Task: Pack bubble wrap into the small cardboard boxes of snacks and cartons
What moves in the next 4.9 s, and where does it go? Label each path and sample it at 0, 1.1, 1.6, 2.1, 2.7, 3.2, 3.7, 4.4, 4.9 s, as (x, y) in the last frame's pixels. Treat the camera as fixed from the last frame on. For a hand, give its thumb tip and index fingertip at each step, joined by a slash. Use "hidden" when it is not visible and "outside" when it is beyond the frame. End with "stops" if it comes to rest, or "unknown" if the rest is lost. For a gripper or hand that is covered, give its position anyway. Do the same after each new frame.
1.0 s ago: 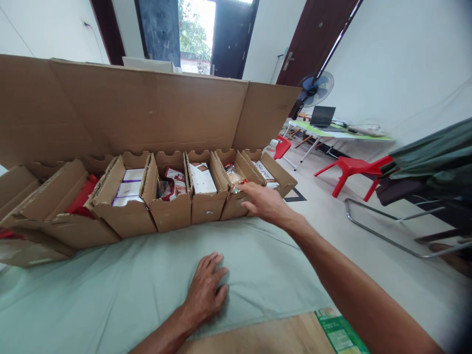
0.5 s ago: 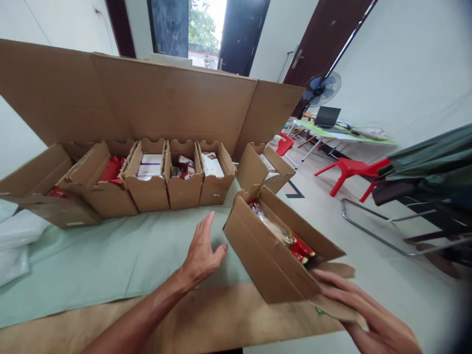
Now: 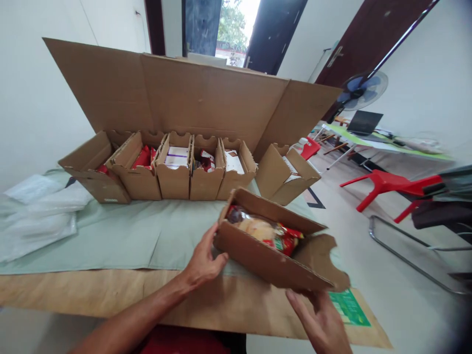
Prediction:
small cardboard box with red cracker bag: (274, 244) (197, 194) stops
bubble wrap sheet: (65, 199) (57, 192) (4, 187) (138, 273) (189, 270) (194, 248) (195, 242) (188, 265) (176, 274)
left hand: (225, 254)/(220, 222) (60, 214)/(56, 200) outside unknown

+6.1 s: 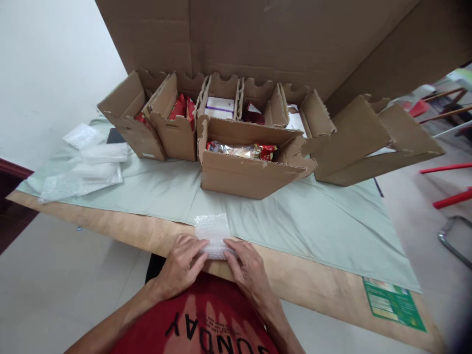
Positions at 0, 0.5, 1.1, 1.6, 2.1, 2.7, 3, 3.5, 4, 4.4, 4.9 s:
small cardboard box with red cracker bag: (249, 160) (249, 160) (249, 160) (251, 159) (255, 154) (247, 166) (218, 189) (314, 229) (297, 241) (336, 252) (400, 196)
bubble wrap sheet: (212, 236) (212, 226) (256, 239) (263, 178) (262, 180) (279, 168) (254, 200) (335, 254) (315, 272) (370, 288) hidden
left hand: (204, 253)/(210, 243) (192, 239)/(193, 229) (218, 243)/(223, 216) (210, 174)/(225, 168) (213, 167)/(228, 160) (225, 173)/(212, 157) (191, 206)/(185, 192) (271, 221)/(261, 188) (268, 221)/(260, 193) (288, 227)/(277, 190) (266, 227)/(272, 199)
right hand: (230, 252)/(223, 243) (224, 240)/(217, 233) (279, 245)/(271, 239) (275, 168)/(274, 173) (280, 167)/(277, 175) (288, 187)/(286, 180) (268, 207)/(266, 195) (333, 273)/(337, 264) unknown

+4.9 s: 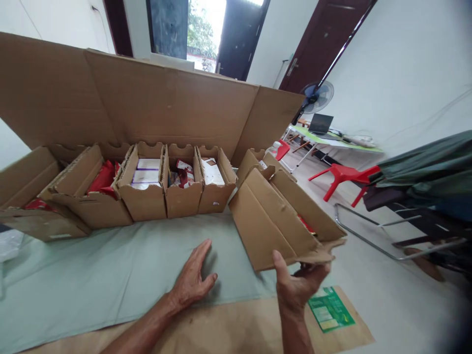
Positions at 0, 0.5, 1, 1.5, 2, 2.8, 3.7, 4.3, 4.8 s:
small cardboard box with red cracker bag: (280, 218) (238, 180) stops
small cardboard box with white and brown carton: (215, 180) (215, 180) (215, 180) (232, 224) (246, 294) (185, 243) (176, 215) (184, 210) (159, 223)
bubble wrap sheet: (10, 244) (10, 244) (10, 244) (10, 244) (10, 244) (10, 244) (10, 244) outside (28, 297)
left hand: (212, 277)/(211, 242) (210, 277)/(216, 251) (210, 279)/(217, 255) (188, 244)/(177, 225) (182, 272)/(191, 249) (131, 279)/(137, 250) (131, 247)/(129, 228) outside outside/(13, 322)
right hand: (274, 250)/(325, 246) (238, 228)/(257, 215) (232, 215)/(233, 201) (249, 262)/(243, 252) (263, 324)/(263, 303) (237, 211)/(236, 206) (194, 240)/(197, 234) (202, 242)/(205, 235) (189, 276)/(187, 265)

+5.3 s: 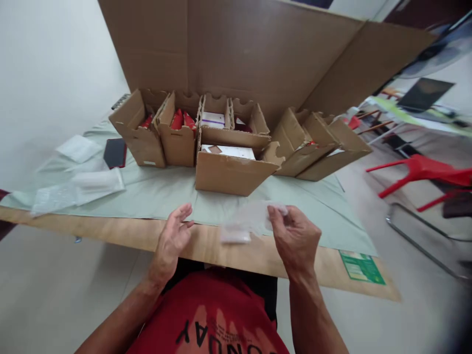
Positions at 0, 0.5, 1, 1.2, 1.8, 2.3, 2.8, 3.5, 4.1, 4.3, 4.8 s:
bubble wrap sheet: (249, 220) (279, 235) (237, 226) (234, 234) (236, 237) (240, 245) (245, 247) (226, 236) (231, 236) (227, 235) (227, 243)
left hand: (185, 225)/(186, 206) (218, 229)/(217, 233) (195, 205)/(189, 199) (195, 202)/(190, 199) (213, 247)/(218, 233) (211, 237)/(214, 232) (213, 239)/(213, 218) (216, 242)/(220, 224) (205, 264)/(209, 234) (194, 265)/(203, 240) (184, 238)/(182, 238)
right hand: (270, 206)/(271, 217) (346, 215)/(344, 225) (300, 224)/(303, 237) (297, 223)/(293, 240) (293, 238)/(291, 249) (291, 244)/(290, 251) (291, 233)/(285, 242) (244, 238)/(243, 223) (271, 273)/(269, 249) (276, 273)/(266, 256) (285, 260)/(282, 261)

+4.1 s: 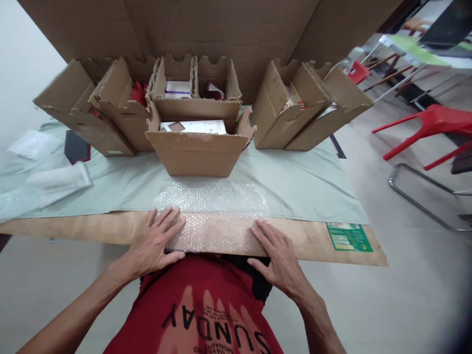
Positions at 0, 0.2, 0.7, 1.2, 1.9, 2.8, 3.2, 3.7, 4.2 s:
bubble wrap sheet: (214, 218) (211, 218) (204, 229) (200, 226) (226, 256) (219, 208) (210, 212) (210, 212) (205, 215)
left hand: (183, 250)/(185, 220) (173, 251)/(181, 226) (150, 228)/(152, 228) (153, 214)/(152, 203) (200, 188)/(210, 185) (204, 234)/(210, 217) (199, 236)/(206, 236) (192, 218)/(191, 199) (194, 241)/(199, 222)
right hand: (251, 251)/(249, 228) (257, 250)/(248, 235) (261, 239)/(261, 240) (247, 224)/(246, 223) (245, 287)/(240, 256) (230, 218)/(239, 202) (224, 233)/(232, 203) (228, 249)/(212, 238) (223, 235)/(211, 230)

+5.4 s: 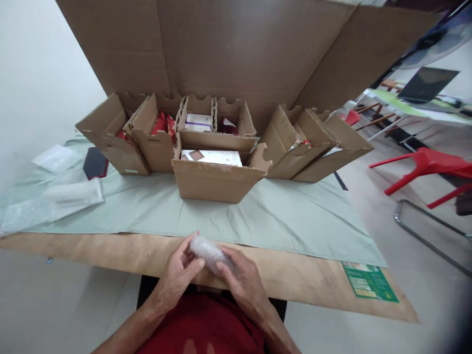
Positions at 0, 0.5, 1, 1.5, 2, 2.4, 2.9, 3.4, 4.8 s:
small cardboard box with white and brown carton: (217, 169) (217, 169) (217, 169) (217, 169) (221, 180) (225, 208) (230, 206) (227, 209) (288, 213)
bubble wrap sheet: (210, 255) (234, 237) (248, 162) (249, 161) (260, 174) (271, 214) (266, 217) (269, 215) (309, 239)
left hand: (202, 259)/(198, 235) (206, 244)/(203, 219) (190, 234)/(195, 222) (175, 214)/(177, 202) (196, 202)/(186, 180) (190, 230)/(183, 210) (201, 225)/(183, 198) (189, 227)/(180, 208) (244, 210)/(238, 185)
right hand: (222, 260)/(215, 249) (250, 244)/(246, 227) (258, 158)/(258, 162) (264, 151)/(269, 149) (250, 197)/(251, 184) (284, 246)/(290, 212) (253, 197)/(255, 203) (299, 237)/(295, 220) (283, 255)/(337, 240)

